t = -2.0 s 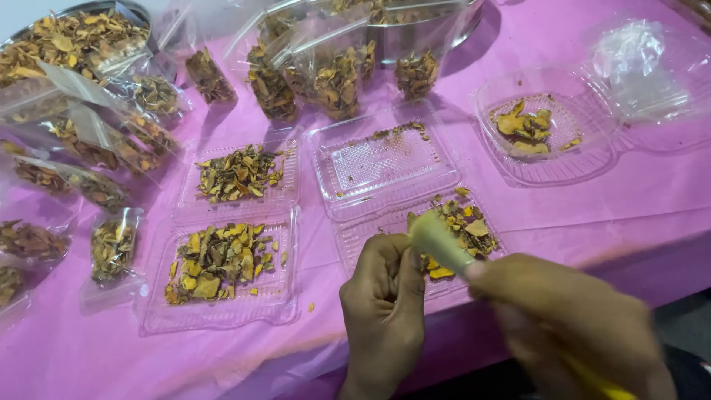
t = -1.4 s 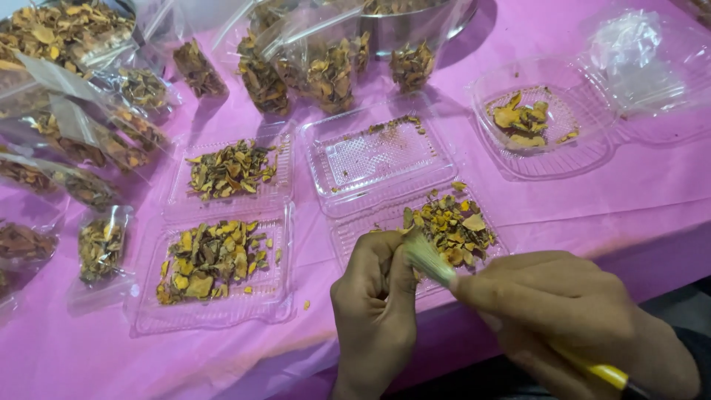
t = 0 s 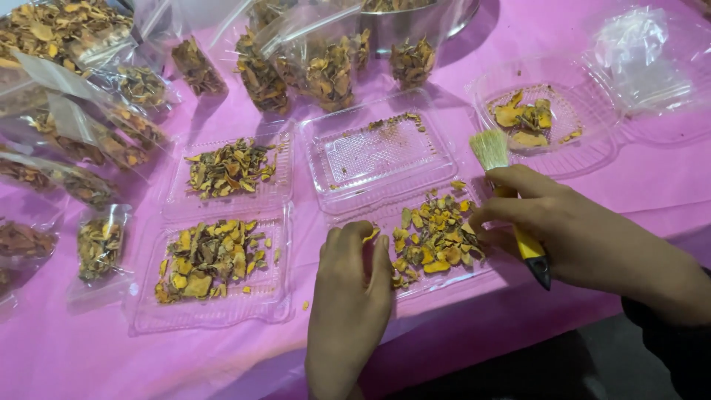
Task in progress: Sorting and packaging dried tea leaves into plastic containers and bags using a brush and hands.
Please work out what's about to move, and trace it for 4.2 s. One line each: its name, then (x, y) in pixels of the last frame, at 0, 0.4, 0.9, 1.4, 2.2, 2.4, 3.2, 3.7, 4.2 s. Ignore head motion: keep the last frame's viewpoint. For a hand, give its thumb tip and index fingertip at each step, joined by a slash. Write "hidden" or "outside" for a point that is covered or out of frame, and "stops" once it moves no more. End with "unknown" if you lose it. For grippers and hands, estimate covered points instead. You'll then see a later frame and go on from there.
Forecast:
yellow-handled paintbrush: (514, 213) (514, 205) (473, 231) (470, 236) (519, 303) (510, 300) (484, 249) (472, 217) (666, 296)
dried olive-brown slice: hidden hidden (419, 245) (424, 253) (402, 243) (401, 241) (408, 262) hidden hidden
left hand: (385, 244)/(379, 235) (385, 247)/(382, 235) (413, 260)/(417, 265) (415, 264)/(417, 278) (399, 252)/(398, 271) (397, 253)/(397, 274) (398, 265)/(401, 285) (366, 252)/(372, 246) outside
right hand: (486, 245)/(468, 228) (470, 230)/(465, 216) (431, 236)/(425, 240) (426, 241)/(435, 258) (528, 301)/(489, 287) (498, 311)/(475, 314) (453, 273)/(427, 248) (438, 239)/(428, 217) (656, 289)/(608, 293)

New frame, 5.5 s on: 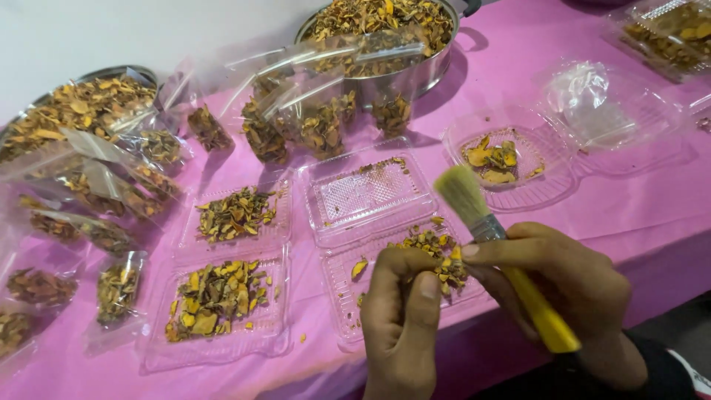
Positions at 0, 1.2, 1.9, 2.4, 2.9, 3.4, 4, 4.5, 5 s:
yellow-handled paintbrush: (508, 264) (545, 328) (549, 304) (501, 295) (567, 203) (448, 259) (417, 250) (498, 258) (482, 313)
dried olive-brown slice: hidden (413, 291) (418, 284) (446, 296) hidden hidden hidden hidden hidden
left hand: (430, 284)/(438, 277) (410, 299)/(417, 316) (419, 300)/(430, 307) (437, 316)/(441, 317) (347, 276)/(337, 256) (353, 275)/(350, 262) (371, 286)/(365, 275) (365, 283)/(363, 267) (376, 273)/(382, 285)
right hand: (472, 273)/(473, 258) (533, 317)/(530, 289) (524, 304)/(501, 274) (468, 290)/(462, 279) (536, 202)/(522, 196) (444, 282)/(408, 271) (444, 262)/(379, 247) (480, 266)/(447, 261) (468, 318)/(468, 286)

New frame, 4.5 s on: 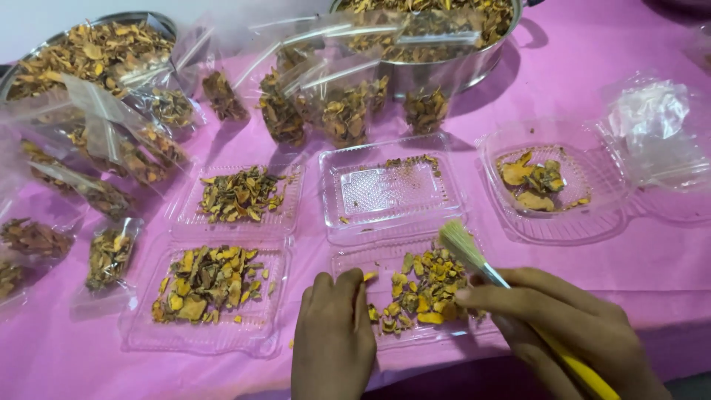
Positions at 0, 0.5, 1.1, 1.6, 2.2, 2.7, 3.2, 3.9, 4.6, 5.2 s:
yellow-handled paintbrush: (524, 313) (492, 372) (468, 375) (510, 376) (519, 367) (561, 325) (495, 340) (581, 377) (641, 179) (467, 298)
dried yellow chip: hidden hidden (386, 286) (398, 308) (440, 309) (487, 311) (433, 310) (413, 299) (579, 164) hidden
left hand: (364, 293)/(364, 275) (377, 292)/(382, 305) (392, 309)/(406, 305) (396, 310)/(409, 314) (411, 320)/(420, 330) (469, 313)/(478, 295) (429, 321)/(429, 336) (416, 311)/(420, 317) (380, 291)/(378, 263) (366, 281)/(360, 253)
right hand: (499, 317)/(461, 303) (474, 372)/(482, 338) (458, 374)/(461, 355) (490, 359)/(496, 342) (513, 368)/(496, 339) (502, 313)/(499, 291) (465, 364)/(439, 320) (566, 370)/(519, 324) (593, 163)/(593, 159) (441, 324)/(429, 318)

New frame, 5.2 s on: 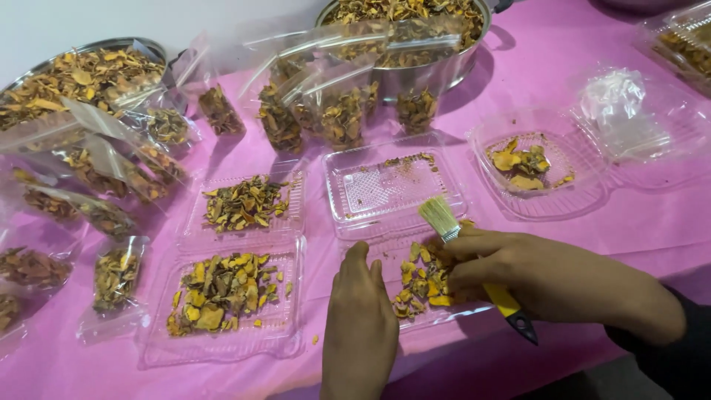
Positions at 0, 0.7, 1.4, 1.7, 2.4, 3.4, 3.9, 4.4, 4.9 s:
yellow-handled paintbrush: (480, 272) (493, 262) (570, 332) (527, 299) (514, 319) (579, 321) (554, 287) (593, 128) (511, 244)
dried round orange slice: hidden (430, 280) (419, 279) (430, 290) (453, 313) (429, 284) (436, 291) (538, 133) (523, 137)
left hand: (380, 271)/(371, 246) (428, 290)/(438, 291) (420, 291)/(432, 294) (426, 296)/(437, 298) (436, 313)/(448, 321) (427, 287)/(428, 311) (435, 299)/(435, 318) (384, 281)/(372, 261) (359, 301)/(350, 252)
right hand: (459, 300)/(447, 297) (449, 268)/(440, 263) (517, 326)/(501, 315) (478, 301)/(463, 278) (498, 348)/(464, 314) (542, 323)/(525, 270) (505, 277)/(475, 254) (547, 120)/(543, 128) (496, 282)/(478, 275)

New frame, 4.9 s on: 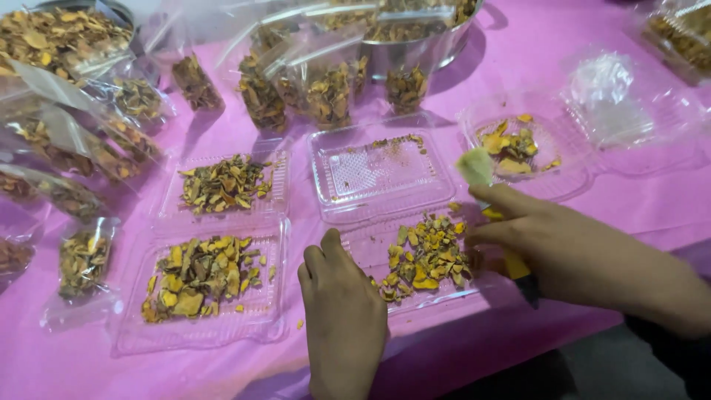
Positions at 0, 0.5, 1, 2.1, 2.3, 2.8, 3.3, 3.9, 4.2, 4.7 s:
yellow-handled paintbrush: (502, 231) (500, 246) (527, 257) (490, 296) (495, 293) (548, 305) (507, 310) (431, 261) (446, 256) (501, 257)
small dried yellow-brown chip: hidden (449, 281) (424, 271) (436, 288) (438, 281) (392, 265) (391, 258) hidden hidden hidden
left hand: (349, 288)/(340, 239) (439, 284)/(448, 279) (418, 281)/(420, 304) (418, 294)/(429, 305) (431, 299)/(436, 305) (396, 281)/(390, 303) (392, 276)/(389, 295) (369, 256)/(370, 245) (395, 270)/(398, 257) (413, 278)/(416, 286)
right hand: (487, 269)/(468, 262) (465, 277)/(454, 250) (497, 289)/(465, 256) (449, 291)/(434, 278) (455, 282)/(443, 267) (525, 288)/(488, 285) (487, 305)/(457, 291) (409, 277)/(392, 282) (413, 279)/(411, 270) (460, 251)/(448, 255)

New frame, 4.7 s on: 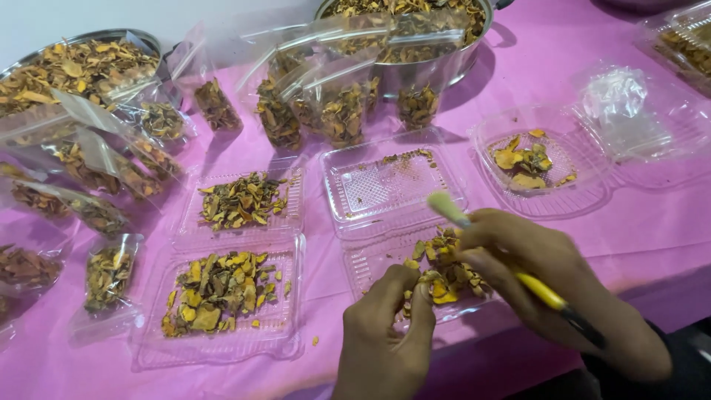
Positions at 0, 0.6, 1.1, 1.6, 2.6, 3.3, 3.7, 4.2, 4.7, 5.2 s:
yellow-handled paintbrush: (513, 270) (542, 312) (573, 241) (496, 259) (467, 275) (459, 269) (484, 268) (577, 304) (524, 299) (498, 294)
dried yellow-orange slice: hidden hidden hidden hidden hidden hidden hidden (404, 269) (411, 273) (431, 285)
left hand: (425, 291)/(428, 298) (416, 285)/(418, 313) (433, 295)/(436, 277) (406, 273)/(408, 269) (420, 283)/(422, 281) (425, 285)/(430, 278) (419, 287)/(426, 303) (405, 279)/(405, 312) (409, 284)/(415, 311) (428, 297)/(428, 325)
right hand: (471, 264)/(460, 268) (506, 300)/(481, 295) (515, 231)/(515, 221) (535, 293)/(444, 253) (457, 300)/(430, 287) (449, 296)/(427, 288) (462, 303)/(448, 276) (573, 352)/(542, 297) (541, 306)/(497, 293) (483, 302)/(458, 275)

